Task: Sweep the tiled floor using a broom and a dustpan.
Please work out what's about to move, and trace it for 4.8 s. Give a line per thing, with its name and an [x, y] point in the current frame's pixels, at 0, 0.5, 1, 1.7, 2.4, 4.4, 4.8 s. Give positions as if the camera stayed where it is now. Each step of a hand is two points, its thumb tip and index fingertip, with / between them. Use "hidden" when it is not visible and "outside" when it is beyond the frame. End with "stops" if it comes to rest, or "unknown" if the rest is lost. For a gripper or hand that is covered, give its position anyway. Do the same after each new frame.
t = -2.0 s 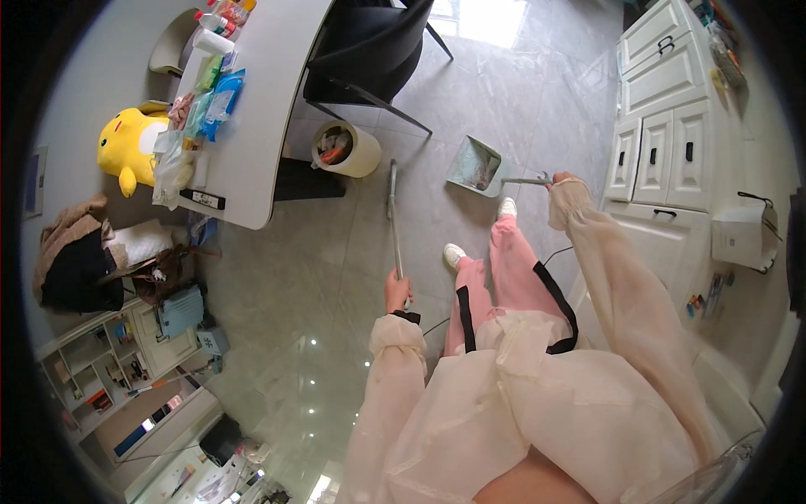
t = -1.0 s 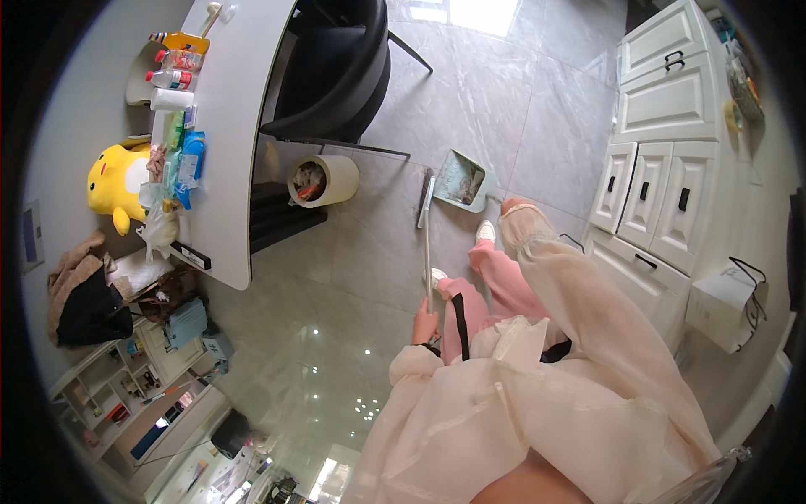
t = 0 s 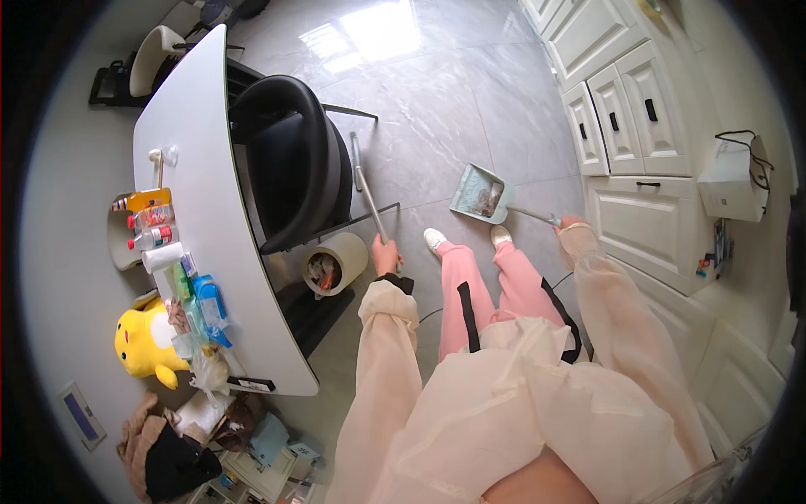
long-handled broom: [365, 189] [370, 196] [432, 210] [427, 187] [412, 100] [510, 115] [518, 57]
pale green long-handled dustpan: [484, 195] [478, 196] [488, 201] [515, 200] [498, 179] [595, 189] [583, 170]
left hand: [393, 243]/[380, 231] [395, 253]/[391, 242] [443, 279]/[434, 262] [429, 261]/[418, 245] [400, 150]/[396, 143] [479, 167]/[477, 164] [494, 92]/[489, 89]
right hand: [556, 229]/[565, 229] [552, 236]/[562, 240] [553, 235]/[561, 236] [543, 230]/[549, 230] [553, 240]/[560, 239] [611, 249]/[610, 247] [606, 237]/[610, 243]

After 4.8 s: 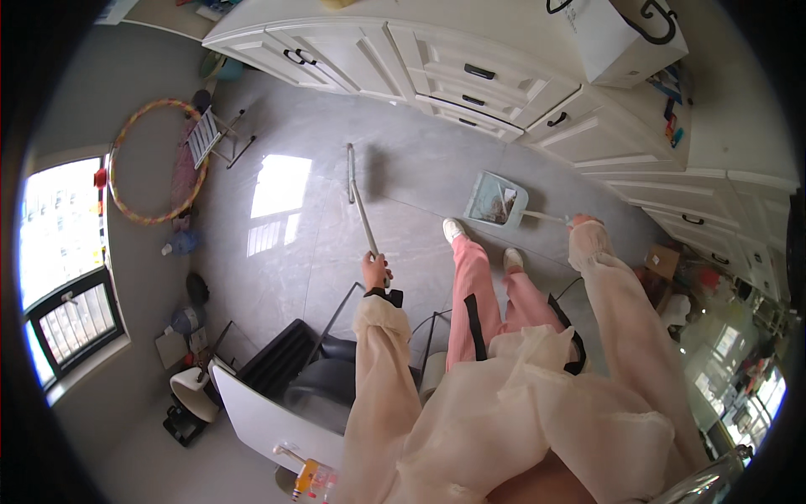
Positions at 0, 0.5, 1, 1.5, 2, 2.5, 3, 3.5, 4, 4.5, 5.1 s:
long-handled broom: [358, 202] [368, 187] [422, 213] [394, 144] [439, 158] [492, 179] [514, 231] [477, 288] [378, 312] [391, 304] [489, 314]
pale green long-handled dustpan: [499, 202] [493, 192] [497, 194] [503, 186] [508, 189] [549, 212] [576, 236] [560, 249] [530, 261] [511, 284] [533, 301]
left hand: [381, 255]/[377, 251] [389, 244]/[384, 238] [403, 297]/[401, 284] [403, 205]/[398, 199] [456, 224]/[452, 216] [494, 250]/[491, 237] [482, 305]/[483, 286] [466, 372]/[461, 360] [412, 349]/[409, 344] [424, 348]/[421, 341] [487, 379]/[483, 363]
right hand: [570, 230]/[578, 226] [571, 238]/[581, 234] [572, 228]/[580, 225] [570, 236]/[579, 235] [570, 239]/[579, 237] [610, 266]/[614, 266] [617, 281]/[621, 281] [617, 283]/[622, 280] [601, 292]/[610, 292] [588, 326]/[597, 323] [585, 330]/[591, 327]

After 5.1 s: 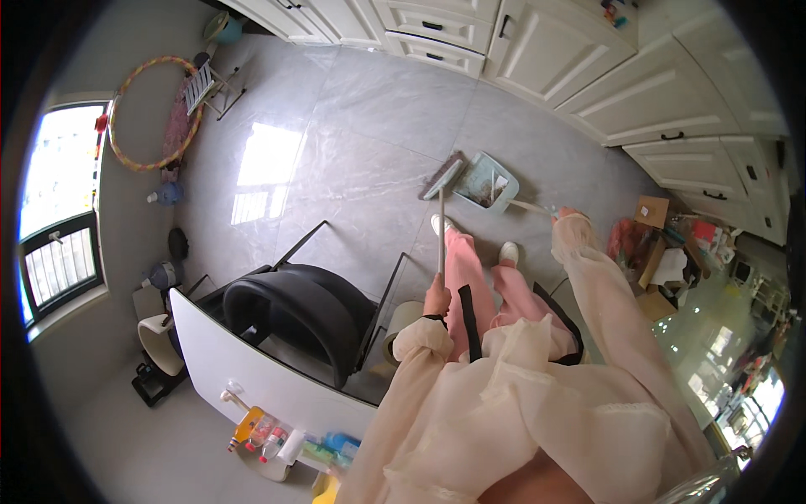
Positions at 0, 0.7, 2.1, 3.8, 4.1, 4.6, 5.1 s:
long-handled broom: [442, 208] [432, 256] [467, 283] [480, 288] [457, 290] [407, 294] [466, 290]
pale green long-handled dustpan: [489, 184] [504, 209] [494, 255] hidden hidden [498, 271] [488, 275]
left hand: [443, 289]/[439, 272] [447, 327]/[437, 318] [452, 350]/[450, 335] [484, 368]/[474, 355] [475, 366]/[464, 356] [436, 341]/[433, 333] [479, 356]/[471, 343]
right hand: [555, 219]/[563, 219] [565, 245]/[567, 241] [559, 292]/[567, 291] unknown

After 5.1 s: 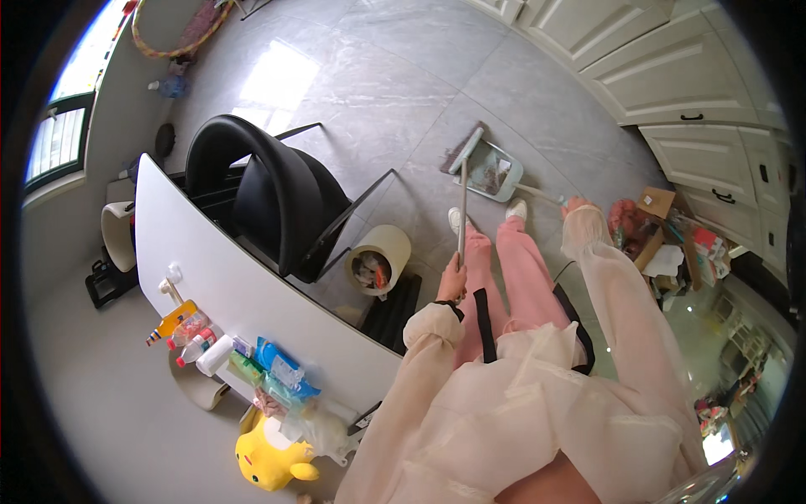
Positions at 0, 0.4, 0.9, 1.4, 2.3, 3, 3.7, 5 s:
long-handled broom: [463, 183] [444, 189] [408, 218] [442, 218] [545, 234] [485, 171] [564, 231] [440, 198]
pale green long-handled dustpan: [491, 171] [486, 173] [492, 185] [549, 207] [574, 212] [585, 209] [600, 213] [567, 188]
left hand: [463, 266]/[456, 251] [443, 288]/[437, 273] [437, 292]/[429, 280] [476, 280]/[473, 275] [527, 305]/[519, 286] [484, 242]/[474, 229] [529, 293]/[523, 277] [465, 250]/[463, 250]
right hand: [564, 208]/[575, 207] [564, 209]/[576, 209] [576, 221]/[587, 218] [617, 248]/[625, 245] [613, 247]/[611, 243] [630, 261]/[633, 255] [628, 251]/[627, 249] [632, 254]/[641, 253]

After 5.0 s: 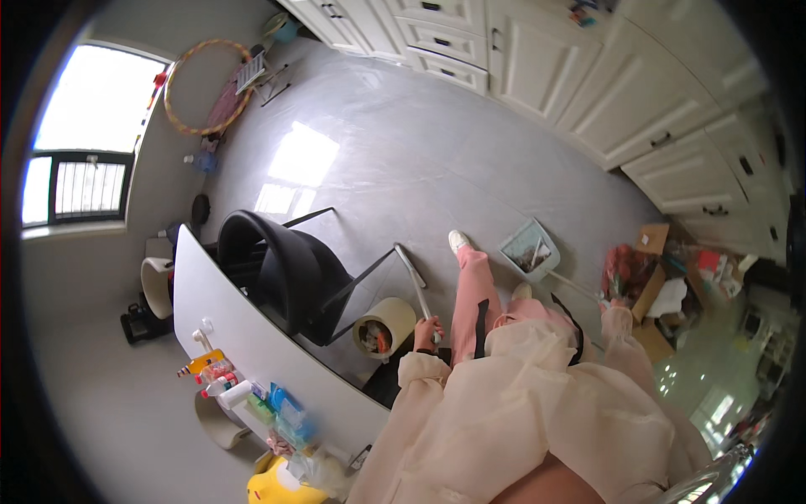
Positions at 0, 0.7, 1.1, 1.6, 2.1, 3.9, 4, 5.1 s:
long-handled broom: [412, 273] [369, 243] [351, 223] [287, 177] [257, 153] [199, 155] [202, 152] [232, 126]
pale green long-handled dustpan: [531, 251] [418, 156] [350, 107] [305, 99] [271, 98] [260, 104] [260, 104] [245, 89]
left hand: [435, 315]/[434, 316] [395, 278]/[395, 280] [365, 254]/[367, 256] [299, 205]/[304, 206] [270, 162]/[274, 172] [205, 157]/[208, 161] [207, 155]/[210, 159] [233, 141]/[236, 145]
right hand: [603, 303]/[615, 299] [511, 159]/[527, 155] [429, 89]/[444, 83] [356, 58]/[367, 53] [295, 52]/[302, 46] [275, 56]/[278, 50] [275, 58]/[278, 52] [261, 61]/[265, 61]

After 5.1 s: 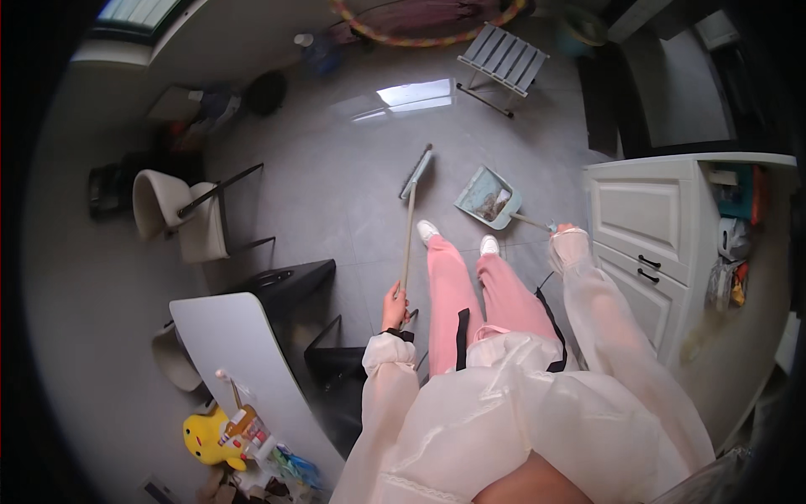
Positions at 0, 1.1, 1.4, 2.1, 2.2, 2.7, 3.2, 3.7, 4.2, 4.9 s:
long-handled broom: [412, 205] [310, 259] [342, 248] [412, 253] [395, 268] [351, 338] [375, 319] [437, 261] [440, 247] [389, 180]
pale green long-handled dustpan: [491, 199] [469, 213] [476, 214] [487, 231] [483, 230] [463, 236] [465, 230] [492, 230] [510, 229] [494, 217]
left hand: [404, 291]/[399, 281] [341, 292]/[335, 288] [382, 290]/[377, 281] [443, 325]/[432, 314] [432, 338]/[420, 327] [389, 351]/[387, 352] [427, 340]/[422, 338] [489, 300]/[481, 292] [462, 296]/[449, 286] [394, 239]/[386, 230]
right hand: [560, 235]/[561, 236] [583, 238]/[584, 240] [578, 247]/[589, 246] [565, 248]/[574, 246] [567, 246]/[574, 244] [563, 247]/[575, 246] [566, 245]/[579, 247] [566, 244]/[574, 241] [575, 251]/[582, 250] [576, 270]/[584, 269]

